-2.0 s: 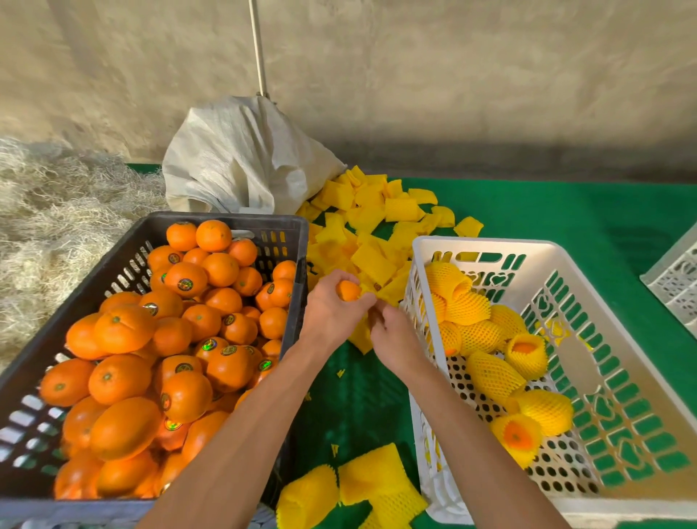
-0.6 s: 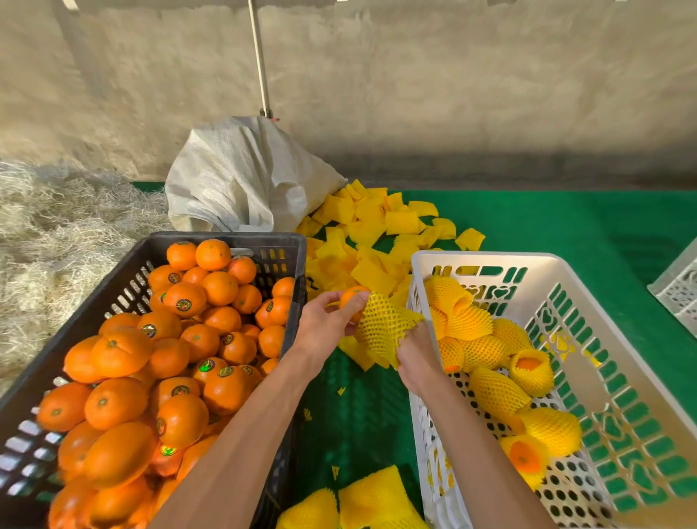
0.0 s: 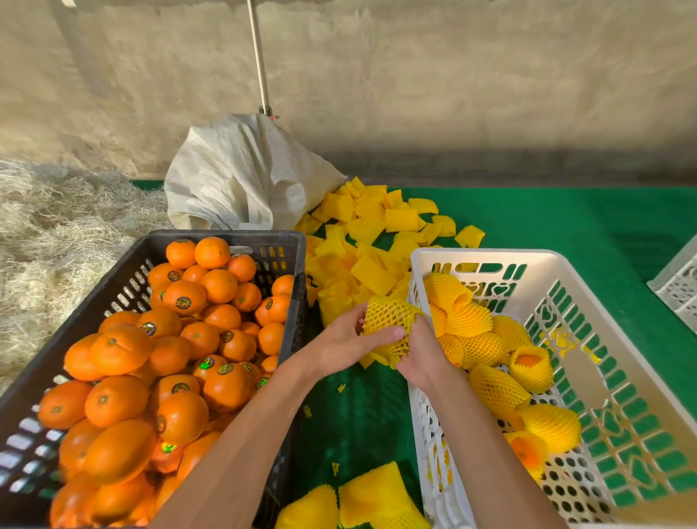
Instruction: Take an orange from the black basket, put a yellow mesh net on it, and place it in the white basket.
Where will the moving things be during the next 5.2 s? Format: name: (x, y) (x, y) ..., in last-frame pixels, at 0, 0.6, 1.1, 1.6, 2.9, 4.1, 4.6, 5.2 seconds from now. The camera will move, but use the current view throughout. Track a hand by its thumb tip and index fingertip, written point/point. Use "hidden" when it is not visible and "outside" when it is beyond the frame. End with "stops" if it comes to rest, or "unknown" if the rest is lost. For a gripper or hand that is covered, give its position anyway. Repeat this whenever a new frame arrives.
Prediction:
orange: (384, 324) (350, 306) (368, 316) (433, 290) (464, 408) stops
yellow mesh net: (389, 324) (357, 306) (368, 316) (433, 290) (464, 406) stops
yellow mesh net: (371, 493) (371, 493) (371, 493) (371, 493) (371, 493) (365, 396) (365, 320) (360, 321)
left hand: (399, 330)/(390, 313) (354, 275)/(341, 291) (373, 291)/(372, 311) (299, 277)/(299, 283) (354, 305)/(339, 292) (346, 314)/(347, 309) (354, 303)/(353, 300) (368, 314)/(353, 303)
right hand: (388, 311)/(369, 307) (346, 334)/(373, 277) (358, 340)/(381, 297) (416, 303)/(457, 275) (377, 448)/(370, 430) (369, 393)/(373, 385) (361, 314)/(365, 299) (368, 319)/(361, 310)

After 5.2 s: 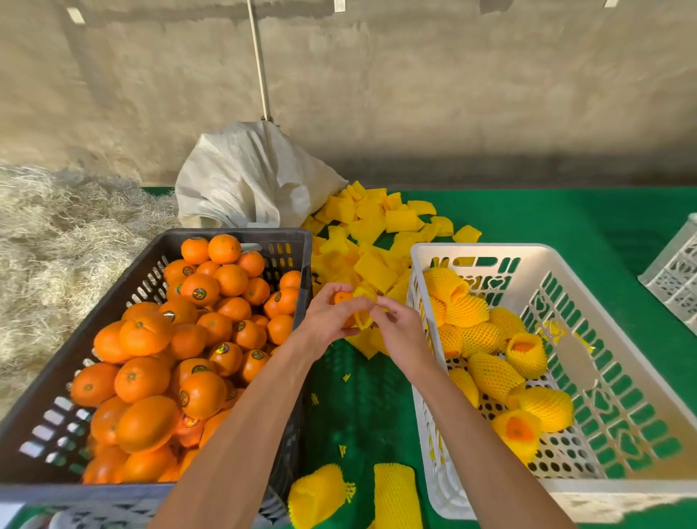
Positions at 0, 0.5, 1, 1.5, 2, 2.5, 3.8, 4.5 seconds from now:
orange: (344, 307) (342, 294) (361, 304) (362, 308) (366, 325) (341, 291) (386, 322) (379, 303)
yellow mesh net: (365, 307) (366, 303) (386, 312) (386, 304) (387, 307) (394, 307) (390, 322) (382, 303)
left hand: (372, 300)/(358, 292) (357, 292)/(354, 282) (376, 323)/(374, 297) (378, 327)/(373, 302) (385, 334)/(380, 317) (348, 289)/(346, 272) (401, 323)/(397, 309) (365, 269)/(367, 302)
right hand: (372, 305)/(365, 297) (380, 317)/(370, 302) (387, 320)/(395, 318) (389, 305)/(368, 303) (381, 304)/(371, 307) (399, 311)/(390, 301) (386, 302)/(373, 303) (394, 288)/(379, 296)

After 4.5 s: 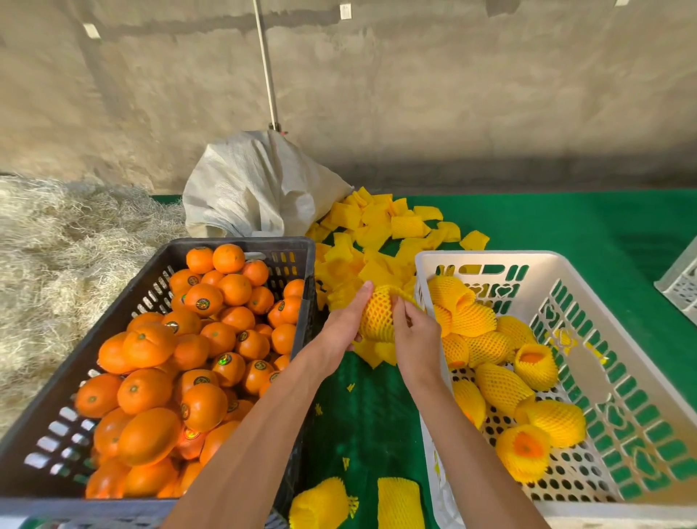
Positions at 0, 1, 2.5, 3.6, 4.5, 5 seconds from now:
orange: (382, 313) (458, 306) (464, 373) stops
yellow mesh net: (384, 313) (453, 297) (464, 373) stops
orange: hidden hidden hidden (301, 283) (369, 313) (364, 311)
yellow mesh net: (319, 505) (319, 505) outside (359, 328) (386, 328) (383, 317)
left hand: (366, 279)/(370, 312) (355, 281)/(357, 283) (283, 378)/(274, 362) (286, 268)/(303, 279) (392, 314)/(368, 294) (381, 331)/(374, 290)
right hand: (396, 298)/(381, 307) (438, 305)/(492, 283) (300, 523)/(320, 457) (371, 338)/(371, 316) (377, 323)/(388, 311) (390, 331)/(387, 319)

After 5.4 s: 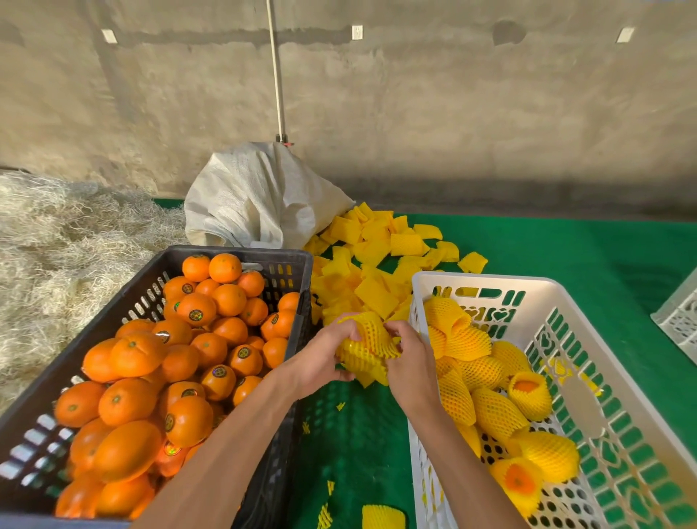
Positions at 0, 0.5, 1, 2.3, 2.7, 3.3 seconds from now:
orange: (358, 340) (353, 335) (364, 364) (382, 353) (367, 332) (348, 317)
yellow mesh net: (367, 344) (359, 339) (366, 362) (394, 346) (377, 332) (354, 315)
left hand: (362, 336)/(371, 323) (351, 299)/(362, 299) (382, 335)/(385, 342) (385, 363)/(387, 333) (362, 323)/(371, 316) (341, 297)/(351, 306)
right hand: (387, 356)/(383, 329) (374, 354)/(374, 352) (385, 360)/(374, 341) (405, 327)/(393, 322) (397, 352)/(385, 326) (384, 329)/(397, 298)

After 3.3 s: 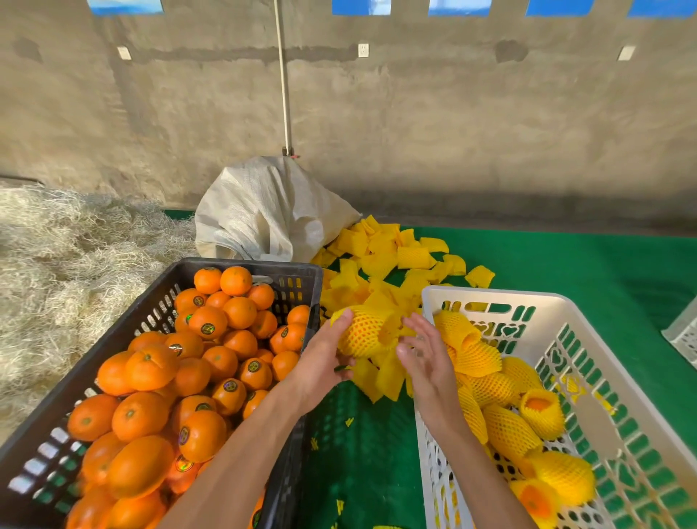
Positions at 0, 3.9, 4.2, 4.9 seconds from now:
right hand: (397, 345)/(409, 314) outside/(385, 492) outside/(395, 526) outside

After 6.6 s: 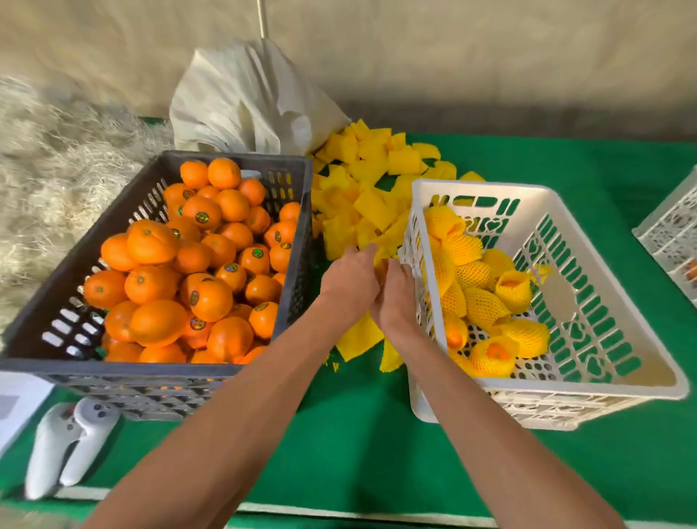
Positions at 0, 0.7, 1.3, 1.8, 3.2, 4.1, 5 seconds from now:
orange: hidden (291, 207) (284, 194) (360, 226) (362, 218) (378, 206) (376, 207)
yellow mesh net: (381, 268) (388, 268) (388, 263) (377, 221) (369, 206) (380, 194) (376, 194)
left hand: (370, 270)/(375, 248) (285, 229)/(282, 223) (296, 206)/(277, 175) (370, 203)/(378, 210) (350, 218)/(359, 206) (362, 181)/(376, 200) (349, 194)/(350, 224)
right hand: (375, 283)/(386, 270) (391, 219)/(379, 231) (398, 234)/(382, 226) (387, 186)/(379, 169) (376, 201)/(369, 200) (391, 208)/(380, 205) (357, 206)/(381, 178)

